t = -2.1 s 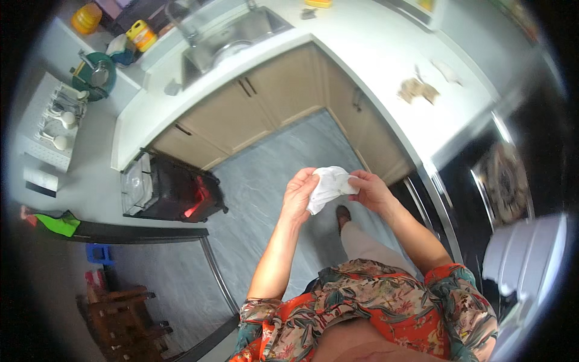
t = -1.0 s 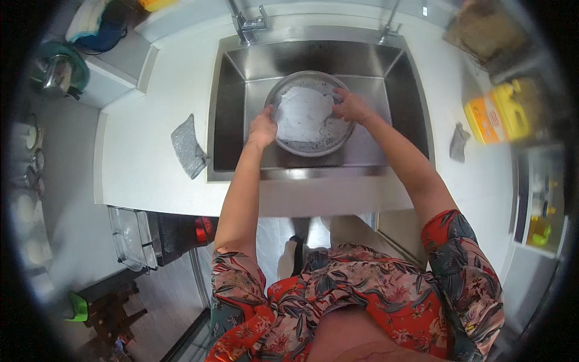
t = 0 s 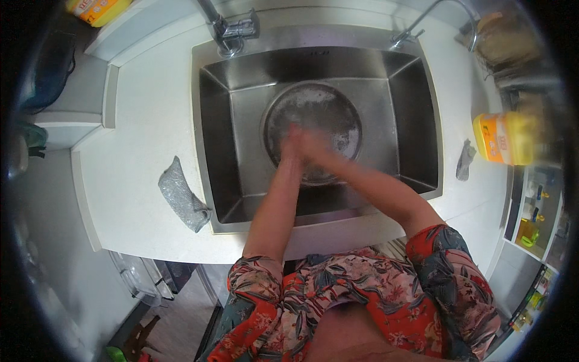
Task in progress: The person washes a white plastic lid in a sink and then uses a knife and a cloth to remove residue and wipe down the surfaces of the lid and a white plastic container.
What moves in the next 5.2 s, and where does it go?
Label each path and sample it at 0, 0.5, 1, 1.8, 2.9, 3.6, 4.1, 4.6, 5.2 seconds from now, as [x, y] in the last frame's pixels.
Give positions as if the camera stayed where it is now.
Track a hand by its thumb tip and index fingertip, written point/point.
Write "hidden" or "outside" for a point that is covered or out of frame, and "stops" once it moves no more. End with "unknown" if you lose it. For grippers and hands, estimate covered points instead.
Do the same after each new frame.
white cloth: [306, 132] [308, 130] [312, 130] [318, 129] [318, 129] [399, 118] [420, 127] [451, 115] [514, 131]
left hand: [295, 125]/[303, 124] [281, 122]/[293, 119] [304, 128]/[304, 125] [296, 119]/[309, 116] [310, 106]/[318, 119] [376, 104]/[376, 95] [425, 104]/[425, 97] [440, 96]/[451, 112] [515, 112]/[516, 120]
right hand: [296, 140]/[302, 139] [326, 108]/[330, 111] [300, 134]/[302, 124] [329, 104]/[326, 114] [354, 152]/[351, 142] [419, 130]/[414, 127] [432, 131]/[421, 114] [447, 130]/[446, 123] [517, 94]/[506, 101]

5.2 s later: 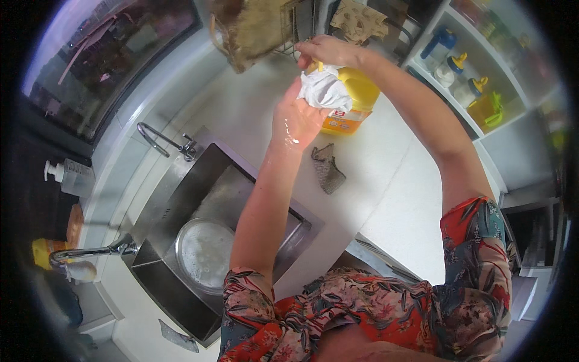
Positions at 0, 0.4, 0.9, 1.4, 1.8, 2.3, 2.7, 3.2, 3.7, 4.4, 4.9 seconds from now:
white cloth: [324, 90] [324, 92] [322, 93] [319, 93] [318, 92] [298, 133] [279, 196] [251, 226] [249, 223] [318, 245] [367, 257]
left hand: [295, 79]/[319, 73] [300, 83]/[317, 74] [298, 84]/[319, 77] [297, 84]/[316, 76] [298, 82]/[318, 74] [266, 123]/[291, 110] [273, 175]/[281, 168] [230, 197]/[241, 211] [245, 202]/[248, 209] [215, 199]/[213, 197] [383, 247]/[378, 241]
right hand: [293, 50]/[303, 66] [294, 55]/[305, 73] [300, 52]/[307, 70] [302, 53]/[307, 69] [304, 52]/[309, 67] [330, 72]/[325, 73] [285, 202]/[276, 191] [299, 251]/[296, 241] [339, 281]/[337, 274] [386, 328]/[385, 324] [396, 335]/[395, 330]

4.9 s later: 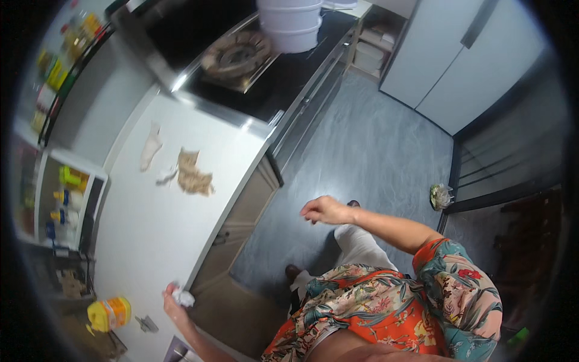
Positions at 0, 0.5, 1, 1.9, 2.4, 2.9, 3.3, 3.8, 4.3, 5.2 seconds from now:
white cloth: [184, 297] [369, 100] [386, 32] [374, 1] outside outside outside outside outside outside
metal table knife: hidden [340, 4] [340, 4] [340, 4] [340, 4] [340, 4] [340, 4] [340, 4] [340, 4] [353, 7]
left hand: [163, 294]/[171, 287] [357, 78]/[365, 89] [374, 30]/[374, 31] [374, 4]/outside outside outside outside outside outside [353, 9]/[355, 10]
right hand: [308, 218]/[304, 216] [376, 96]/[375, 98] [399, 25]/[398, 28] [376, 1]/[371, 2] outside outside outside outside outside [368, 1]/[367, 7]

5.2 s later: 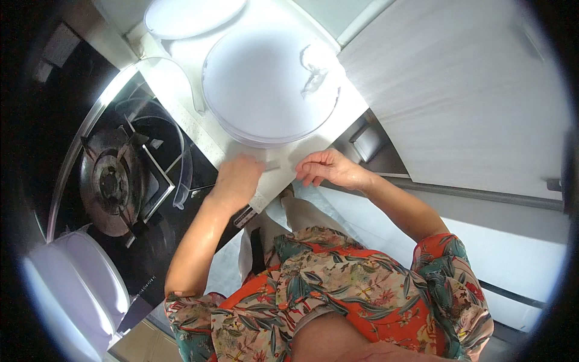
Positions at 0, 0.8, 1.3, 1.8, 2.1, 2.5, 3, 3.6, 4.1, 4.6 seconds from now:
white cloth: [319, 69] [319, 69] [319, 69] [319, 69] [319, 69] [319, 69] [319, 69] [330, 77] [325, 103] [304, 133]
metal table knife: [258, 167] [403, 148] [366, 81] [361, 67] [358, 63] [361, 59] [375, 106] [384, 76] [397, 125] [374, 128]
round white plastic container: [271, 83] [271, 83] [274, 82] [277, 80] [276, 82] [277, 87] [278, 86] [283, 91] [284, 86] [286, 85]
left hand: [251, 179]/[261, 174] [314, 156]/[320, 150] [225, 94]/[201, 84] [229, 94]/[211, 81] [230, 97]/[212, 83] [230, 97]/[212, 86] [229, 95]/[211, 85] [225, 94]/[213, 86] [227, 89]/[216, 82] [231, 87]/[221, 79]
right hand: [306, 170]/[298, 175] [404, 158]/[399, 160] [383, 97]/[371, 82] [386, 89]/[376, 74] [377, 84]/[367, 68] [389, 82]/[379, 67] [382, 119]/[376, 107] [411, 89]/[394, 80] [418, 131]/[404, 136] [404, 130]/[385, 132]

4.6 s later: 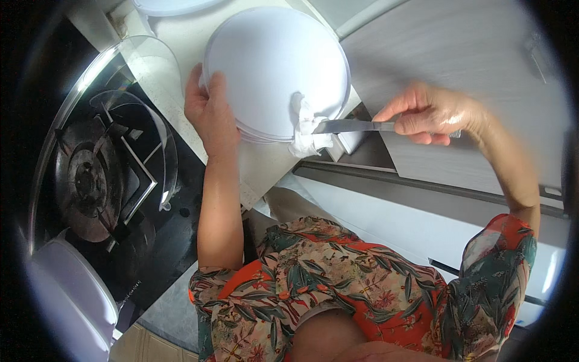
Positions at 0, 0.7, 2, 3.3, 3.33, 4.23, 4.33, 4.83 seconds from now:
white cloth: [308, 129] [263, 130] [237, 89] [256, 100] [256, 97] [282, 36] [282, 36] [291, 73]
metal table knife: [375, 127] [317, 136] [291, 136] [288, 116] [286, 112] [334, 108] [333, 109] [329, 140]
round white plastic container: [276, 75] [278, 68] [291, 62] [298, 68] [300, 68] [310, 65] stops
left hand: [220, 75]/[207, 66] [200, 76]/[213, 62] [221, 84]/[233, 72] [216, 79]/[234, 69] [217, 78]/[235, 66] [239, 76]/[216, 60] [240, 65]/[228, 47] [264, 116]/[284, 105]
right hand: [402, 130]/[382, 130] [367, 150]/[337, 127] [308, 156]/[304, 147] [319, 147]/[311, 134] [316, 144]/[308, 132] [341, 121]/[322, 114] [342, 124]/[322, 115] [339, 156]/[316, 145]

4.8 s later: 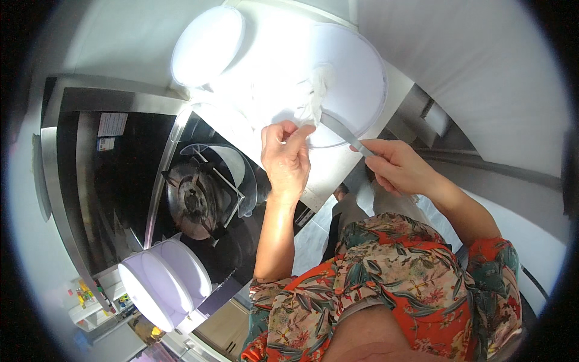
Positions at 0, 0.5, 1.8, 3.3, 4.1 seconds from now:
white cloth: [313, 95] [315, 97] [281, 102] [269, 82] [270, 88]
metal table knife: [360, 148] [366, 140] [284, 118] [296, 106] [308, 108]
round white plastic container: [321, 85] [321, 85] [317, 80] [318, 71] [319, 70]
left hand: [298, 142]/[309, 129] [301, 118]/[294, 114] [260, 116]/[272, 108] [257, 102]/[270, 88] [256, 101]/[266, 87]
right hand: [370, 162]/[351, 154] [380, 160]/[362, 149] [314, 134]/[290, 116] [294, 109]/[281, 103] [303, 105]/[291, 108]

